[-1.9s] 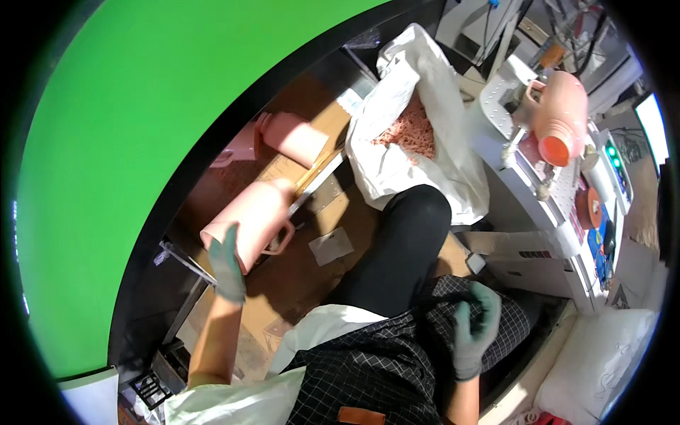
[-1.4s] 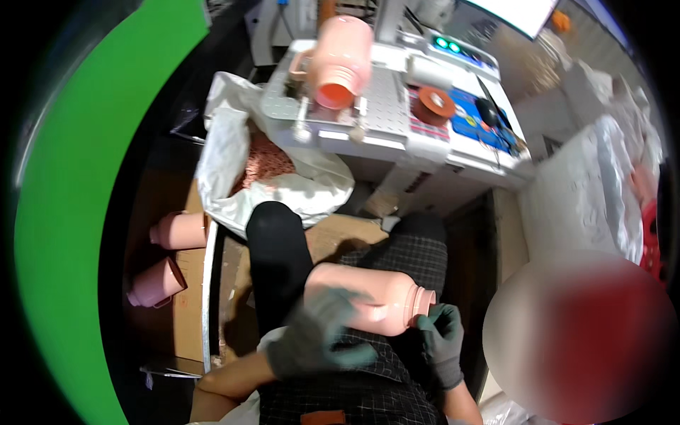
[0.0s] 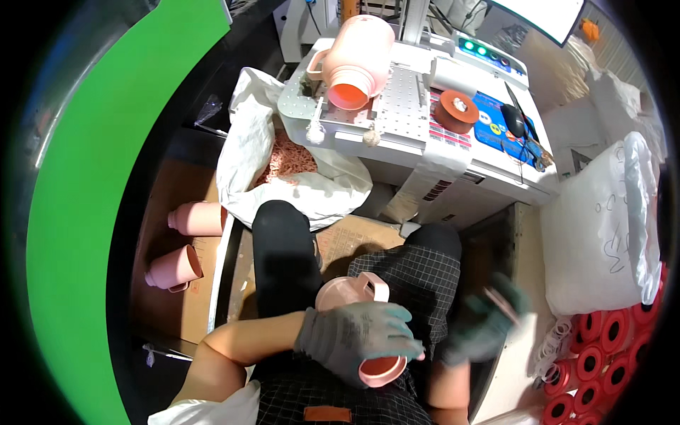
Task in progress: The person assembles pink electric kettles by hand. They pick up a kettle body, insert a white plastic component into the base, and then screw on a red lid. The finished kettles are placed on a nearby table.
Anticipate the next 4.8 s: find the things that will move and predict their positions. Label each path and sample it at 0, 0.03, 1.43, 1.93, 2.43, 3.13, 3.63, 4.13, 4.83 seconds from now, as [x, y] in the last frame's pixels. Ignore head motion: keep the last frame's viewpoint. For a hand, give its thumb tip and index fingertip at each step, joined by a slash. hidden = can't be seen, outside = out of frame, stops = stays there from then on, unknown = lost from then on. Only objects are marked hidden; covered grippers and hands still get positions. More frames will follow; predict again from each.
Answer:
pink kettle body: [356, 308] [356, 308] [392, 306] [373, 317] [370, 317] [368, 310] [382, 302] stops
white plastic ring: hidden hidden [496, 263] [400, 284] hidden hidden hidden hidden hidden
white label backing strip: [433, 175] [433, 175] [433, 175] [433, 175] [433, 175] [433, 175] [433, 175] [445, 165] [435, 177]
small barcode sticker: hidden hidden hidden hidden hidden hidden hidden [455, 194] [409, 349]
left hand: [376, 370]/[417, 342] [376, 374]/[417, 350] [394, 302]/[420, 248] [385, 320]/[391, 300] [406, 285]/[403, 268] [403, 281]/[401, 268] [420, 196]/[417, 186] [449, 198]/[454, 177] [426, 357]/[433, 349]
right hand: [438, 297]/[473, 269] [417, 278]/[454, 243] [486, 287]/[487, 279] [396, 317]/[401, 295] [376, 298]/[390, 278] [392, 300]/[397, 296] [458, 276]/[464, 260] [450, 206]/[447, 191] [442, 337]/[432, 318]

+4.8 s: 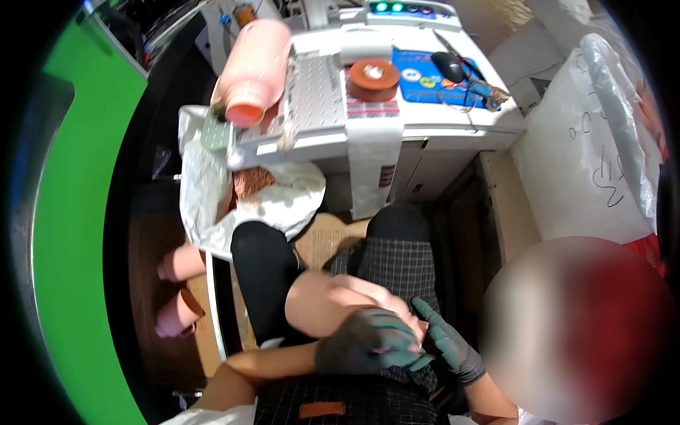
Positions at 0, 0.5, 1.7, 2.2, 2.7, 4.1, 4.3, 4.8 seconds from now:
pink kettle body: [345, 308] [327, 304] [436, 176] [248, 68] [257, 57] [254, 71] stops
pink kettle body: [255, 70] [255, 70] [241, 63] [266, 332] [276, 326] [330, 295] [324, 295] [334, 312]
small barcode sticker: [380, 350] [282, 292] [429, 119] hidden hidden hidden hidden hidden
left hand: [403, 354]/[407, 345] [279, 297]/[282, 300] [266, 122]/[273, 98] [279, 306]/[271, 291] [260, 308]/[250, 271] [336, 249]/[354, 212] [332, 246]/[351, 212] [335, 285]/[357, 226]
right hand: [425, 323]/[415, 302] [372, 355]/[397, 304] [495, 262]/[513, 222] [263, 128]/[266, 75] [251, 120]/[245, 78] outside outside outside

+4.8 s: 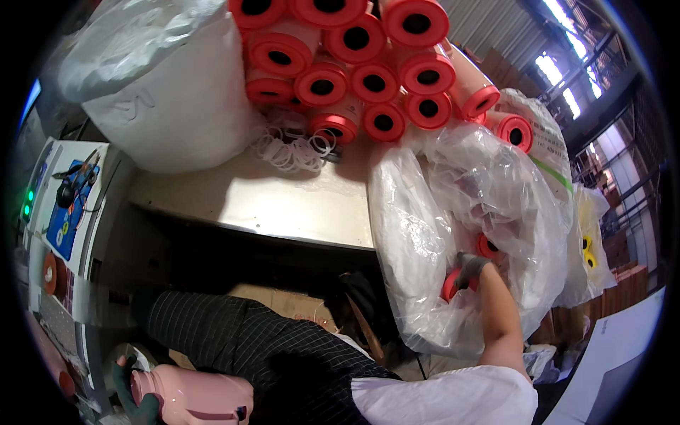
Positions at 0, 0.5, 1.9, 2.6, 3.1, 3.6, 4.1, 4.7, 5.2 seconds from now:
pink kettle body: [197, 397] [175, 393] [176, 388] [192, 383] [174, 375] [189, 387] [178, 359] [200, 403] [190, 384]
red round lid: [455, 284] [342, 210] [172, 340] [185, 297] [178, 293] [224, 326] [184, 315] [203, 351] [200, 356]
left hand: [154, 394]/[127, 355] [133, 412]/[121, 398] [180, 419]/[173, 414] outside outside/[148, 417] outside [156, 391]/[158, 385] [172, 342]/[148, 329] [162, 349]/[148, 335]
right hand: [454, 275]/[455, 266] [348, 226]/[346, 196] [194, 359]/[172, 332] [190, 290]/[183, 306] [180, 291]/[178, 298] [164, 255]/[134, 266] [212, 361]/[178, 307] [224, 384]/[185, 338] [221, 389]/[184, 348]

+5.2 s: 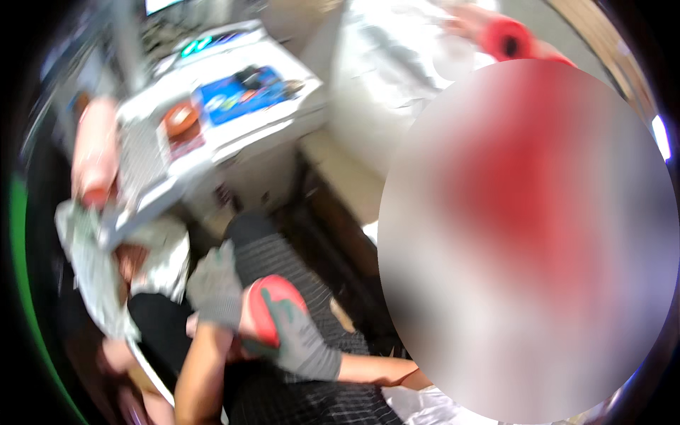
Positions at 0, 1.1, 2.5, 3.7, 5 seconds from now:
pink kettle body: [236, 317] [605, 160] hidden hidden [591, 194]
pink kettle body: [117, 355] hidden [111, 379] [213, 342] [236, 324]
red round lid: [275, 306] [603, 181] hidden hidden [584, 229]
left hand: [235, 270]/[232, 249] [243, 309]/[235, 297] [128, 381]/[134, 372] [280, 323]/[252, 283] [238, 320]/[203, 283]
right hand: [260, 342]/[269, 290] [564, 169]/[588, 165] [183, 343]/[176, 331] [299, 326]/[300, 317] [444, 194]/[450, 197]

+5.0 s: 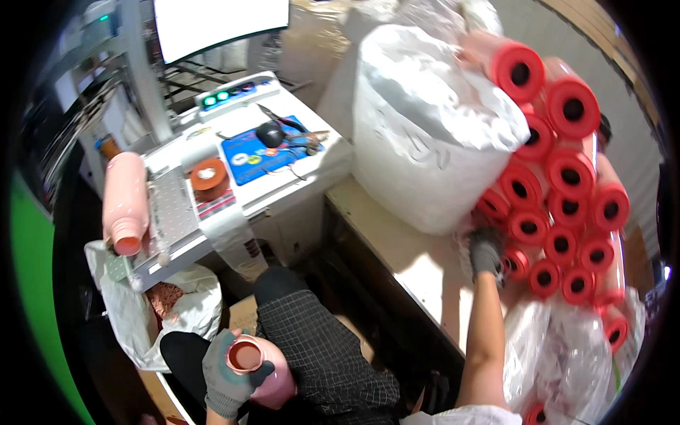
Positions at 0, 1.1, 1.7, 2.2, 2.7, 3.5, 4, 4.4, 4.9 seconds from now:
pink kettle body: [263, 372] [259, 394] [254, 395] [258, 388] [262, 389] [265, 364] [265, 364] [283, 368] [254, 357]
small barcode sticker: hidden hidden hidden hidden hidden [259, 260] [257, 258] [256, 367] [319, 383]
left hand: [266, 366]/[234, 333] [259, 377]/[250, 373] [232, 363]/[225, 350] [252, 354]/[241, 342] [257, 361]/[263, 348] [239, 288]/[244, 267] [253, 268]/[244, 260] [277, 360]/[271, 352] [305, 393]/[301, 387]
right hand: [467, 233]/[474, 234] [257, 388]/[240, 366] [238, 383]/[232, 354] [257, 379]/[247, 368] [268, 390]/[267, 376] [271, 266]/[269, 246] [264, 267]/[253, 258] [328, 331]/[325, 347] [324, 394]/[308, 387]

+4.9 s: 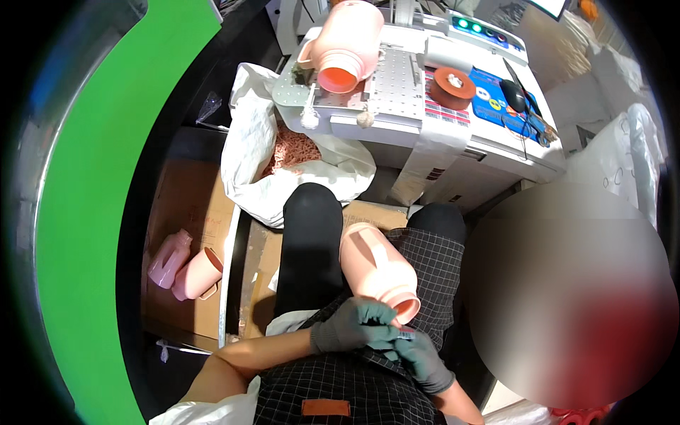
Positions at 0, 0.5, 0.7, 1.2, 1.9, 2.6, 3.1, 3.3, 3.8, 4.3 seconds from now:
pink kettle body: [347, 45] [347, 45] [347, 45] [347, 45] [347, 45] [341, 48] [311, 292] [300, 293] [327, 293] [372, 280]
pink kettle body: [377, 271] [379, 267] [376, 267] [378, 268] [353, 279] [518, 185] [333, 41] [332, 40] [368, 46] [368, 46]
small barcode sticker: hidden hidden hidden hidden hidden [336, 8] hidden hidden hidden [373, 331]
small barcode sticker: [405, 335] [416, 360] [418, 365] [365, 318] [323, 261] [514, 131] hidden hidden hidden hidden
left hand: [392, 336]/[392, 328] [403, 355]/[408, 349] [410, 362]/[415, 356] [356, 321]/[354, 318] [315, 268]/[304, 267] [351, 97]/[362, 74] [337, 279]/[321, 220] [321, 285]/[314, 232] [293, 280]/[326, 229] [377, 216]/[387, 183]
right hand: [395, 346]/[385, 329] [421, 304]/[440, 286] [416, 307]/[437, 284] [408, 336]/[448, 291] [377, 346]/[414, 299] [519, 273]/[565, 241] [331, 98]/[326, 53] [327, 95]/[318, 54] [413, 241]/[438, 208] outside

